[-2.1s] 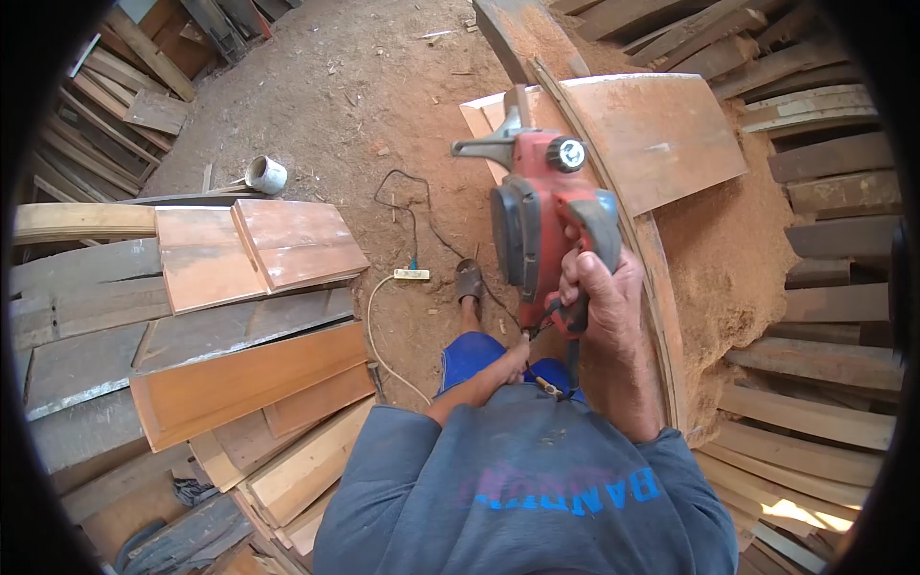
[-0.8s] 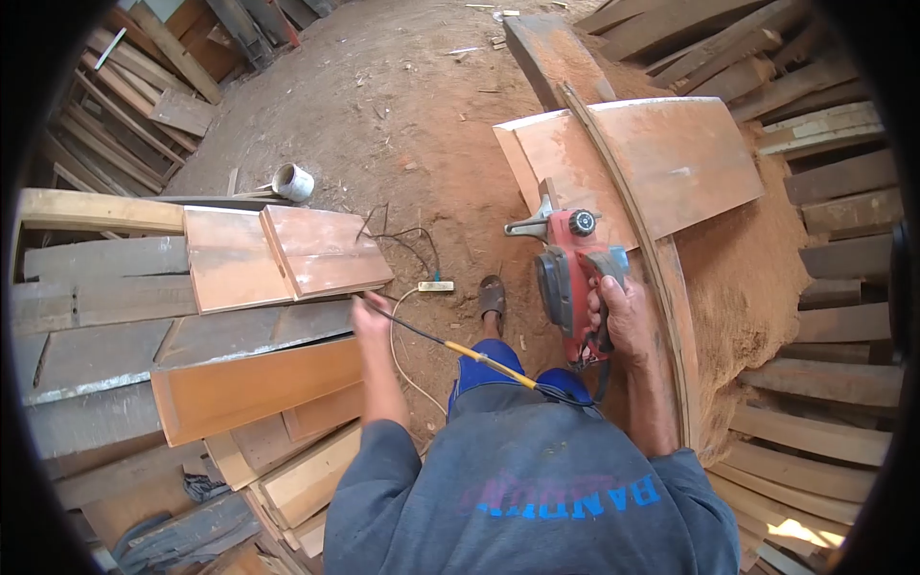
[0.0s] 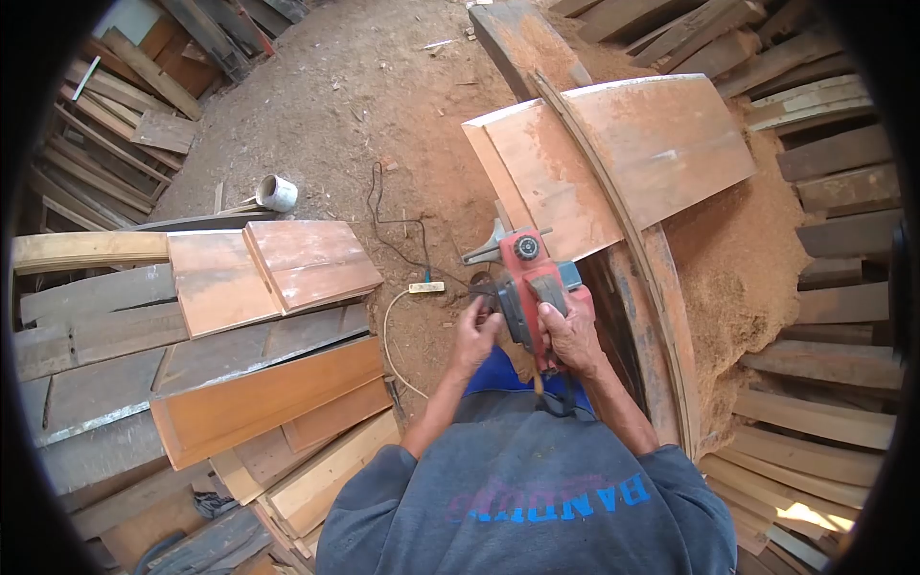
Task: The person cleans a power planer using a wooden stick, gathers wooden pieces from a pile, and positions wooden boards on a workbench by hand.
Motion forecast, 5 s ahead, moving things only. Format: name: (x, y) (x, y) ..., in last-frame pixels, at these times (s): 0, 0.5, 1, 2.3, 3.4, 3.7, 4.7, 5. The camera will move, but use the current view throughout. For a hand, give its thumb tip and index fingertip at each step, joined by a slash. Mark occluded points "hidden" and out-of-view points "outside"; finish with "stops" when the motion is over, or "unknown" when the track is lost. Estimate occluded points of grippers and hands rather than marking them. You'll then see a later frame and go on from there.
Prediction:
red electric planer: (536, 292) (531, 264) (492, 190) (515, 233) (494, 183) (568, 247) (550, 270) (516, 281)
left hand: (498, 316)/(481, 299) (524, 297)/(503, 277) (484, 208)/(479, 197) (507, 257)/(493, 242) (445, 200)/(449, 196) (492, 211)/(495, 219) (508, 313)/(505, 314) (509, 323)/(486, 302)
right hand: (540, 306)/(537, 306) (531, 293)/(537, 295) (485, 192)/(496, 202) (508, 250)/(522, 257) (492, 185)/(498, 197) (610, 278)/(593, 278) (580, 284)/(573, 288) (538, 304)/(534, 307)

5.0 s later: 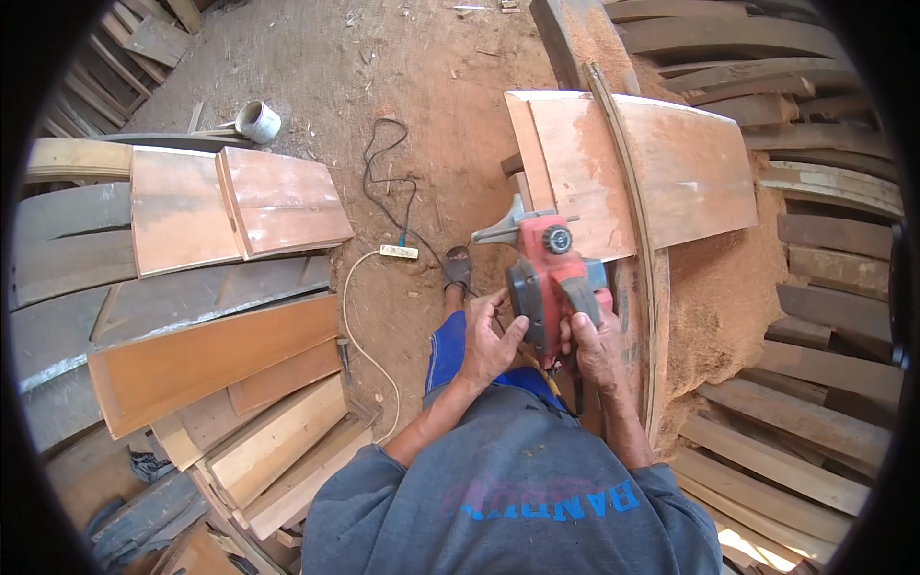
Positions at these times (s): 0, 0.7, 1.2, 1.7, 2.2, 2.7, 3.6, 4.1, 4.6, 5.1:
red electric planer: (552, 280) (552, 258) (566, 277) (558, 249) (612, 237) (560, 256) (514, 126) (484, 144) (539, 317) (550, 376)
black power cord with yellow tape: (436, 259) (436, 259) (436, 259) (454, 252) (357, 279) (412, 348) (409, 183) stops
left hand: (525, 321)/(498, 291) (520, 266)/(498, 250) (491, 243)/(463, 219) (481, 304)/(489, 321) (269, 226)/(280, 221) (401, 321)/(387, 326) (504, 149)/(486, 141) (429, 55)/(409, 54) (544, 109)/(520, 89) (535, 103)/(512, 92)
right hand: (577, 312)/(562, 311) (573, 271)/(567, 279) (580, 302)/(575, 306) (578, 260)/(567, 271) (634, 258)/(620, 262) (574, 281)/(565, 281) (521, 115)/(526, 133) (486, 160)/(494, 160) (532, 324)/(534, 324) (559, 368)/(560, 373)

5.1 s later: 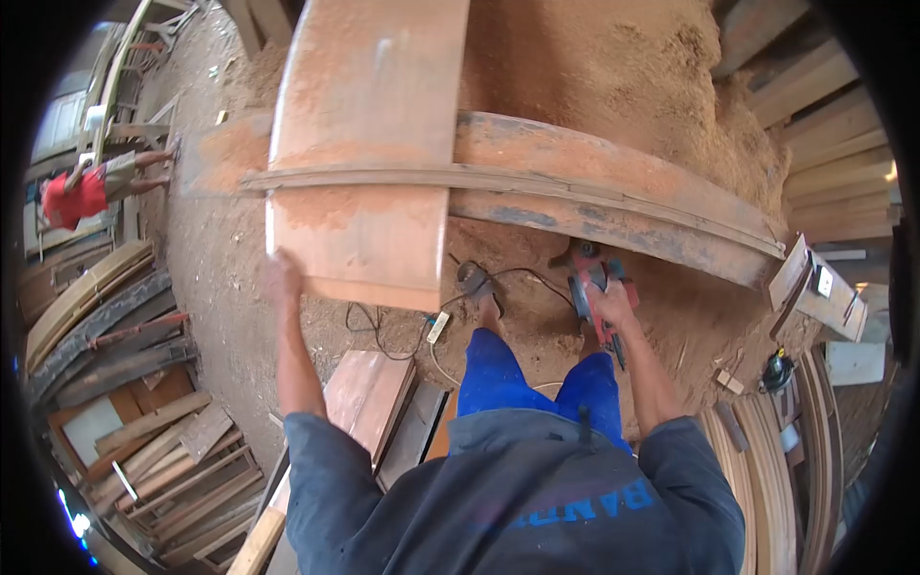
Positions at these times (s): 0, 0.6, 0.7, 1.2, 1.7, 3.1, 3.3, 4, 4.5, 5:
red electric planer: (597, 283) (584, 294) (578, 302) (566, 282) (555, 264) stops
small grooved wooden block: (788, 272) (788, 272) (788, 272) (788, 272) (788, 272) (456, 250) (394, 290) (418, 298) (389, 302) (352, 297)
left hand: (279, 249)/(274, 260) (267, 255)/(269, 262) (266, 254)/(270, 263) (268, 257)/(270, 260) (256, 272)/(250, 272) (385, 314)/(429, 266) (328, 337)/(365, 306) (356, 326)/(364, 314) (319, 313)/(336, 313) (302, 304)/(321, 301)
right hand: (585, 284)/(600, 272) (579, 251)/(585, 255) (576, 250)/(582, 253) (571, 253)/(576, 255) (583, 306)/(582, 308) (482, 381)/(476, 320) (417, 324)/(419, 261) (395, 148)/(407, 116) (403, 145)/(411, 116) (402, 145)/(413, 117)

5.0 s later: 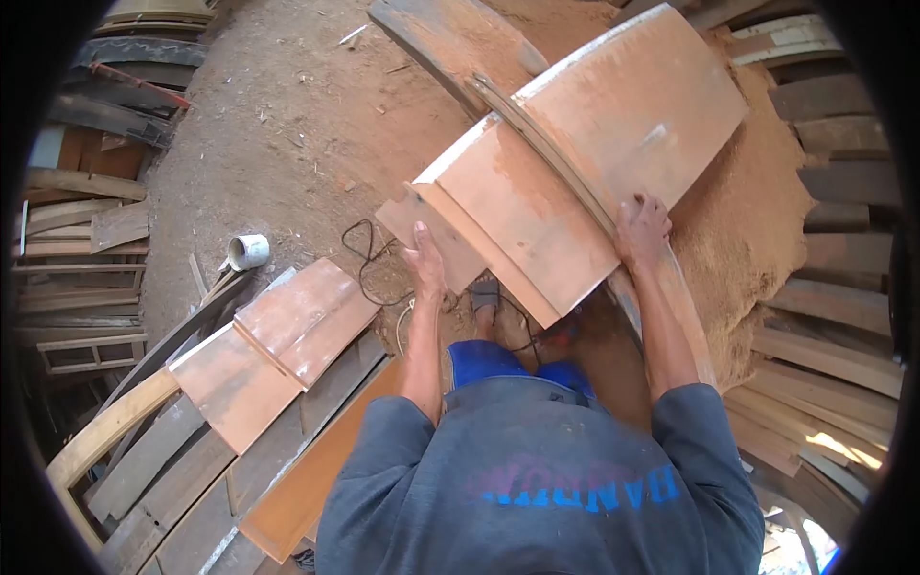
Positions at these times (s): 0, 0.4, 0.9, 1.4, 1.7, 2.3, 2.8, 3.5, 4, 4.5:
small grooved wooden block: (430, 240) (506, 314) (475, 284) (459, 268) (458, 287) (464, 348) (495, 304) (485, 291) (416, 239) (569, 341)
left hand: (423, 225)/(422, 229) (503, 307)/(489, 301) (466, 270)/(461, 270) (438, 261)/(454, 244) (454, 292)/(449, 271) (427, 362)/(483, 328) (495, 307)/(484, 289) (482, 282)/(473, 268) (415, 228)/(407, 217) (581, 340)/(570, 316)
right hand: (625, 209)/(641, 198) (622, 207)/(640, 196) (631, 239)/(647, 228) (633, 239)/(648, 230) (632, 237)/(647, 228) (631, 237)/(648, 228) (630, 236)/(647, 228) (630, 237)/(648, 228) (630, 236)/(647, 228) (641, 319)/(650, 301)

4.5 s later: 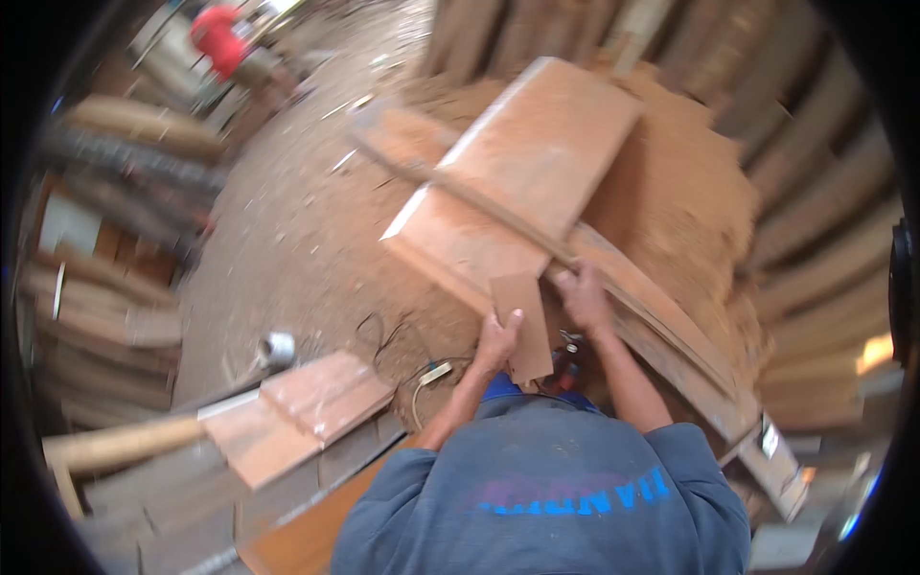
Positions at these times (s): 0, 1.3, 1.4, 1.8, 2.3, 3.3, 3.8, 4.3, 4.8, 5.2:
small grooved wooden block: (520, 326) (748, 420) stops
large wooden panel with white edge: (515, 180) (515, 180) (515, 180) (515, 180) (515, 180) (522, 177) (544, 229) (551, 244) (579, 273) (576, 279)
left hand: (519, 312)/(510, 300) (603, 348)/(608, 311) (603, 348)/(608, 312) (625, 319)/(635, 289) (589, 287)/(581, 252) (414, 210)/(408, 218) (462, 332)/(457, 341) (490, 273)/(490, 285) (535, 303)/(534, 308) (532, 296)/(535, 294)
right hand: (562, 277)/(572, 266) (724, 426)/(742, 423) (726, 429)/(743, 426) (687, 363)/(707, 355) (700, 348)/(719, 341) (518, 300)/(516, 311) (598, 377)/(595, 386) (599, 386)/(591, 388) (648, 415)/(642, 411) (663, 422)/(655, 417)

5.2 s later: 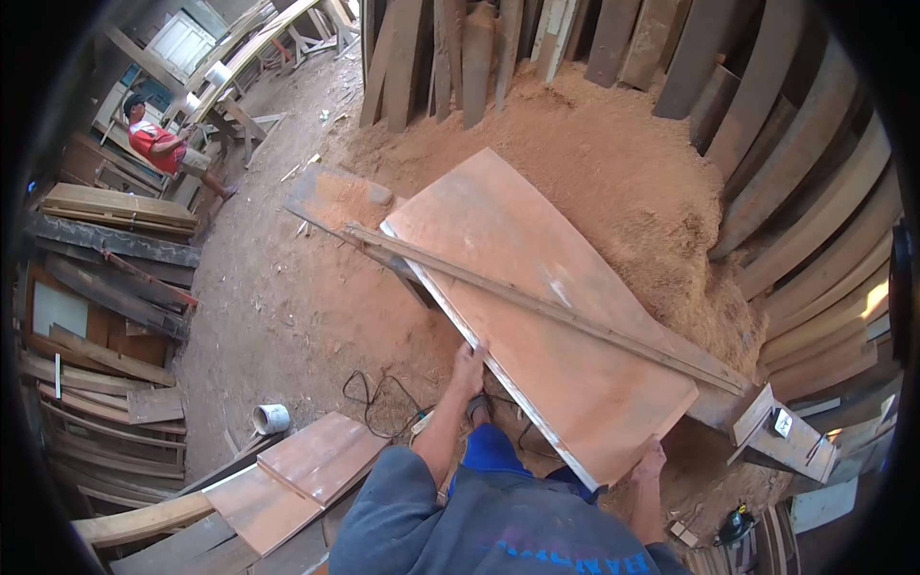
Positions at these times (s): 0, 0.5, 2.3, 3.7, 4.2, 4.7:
large wooden panel with white edge: (535, 312) (538, 321) (527, 312) (563, 316) stops
left hand: (485, 342)/(490, 338) (453, 307)/(455, 305) (400, 301)/(408, 306) (459, 329)/(472, 335) (447, 333)/(462, 335) (452, 333)/(473, 330)
right hand: (656, 438)/(647, 434) (667, 441)/(655, 439) (657, 405)/(645, 413) (686, 343)/(695, 343) stops

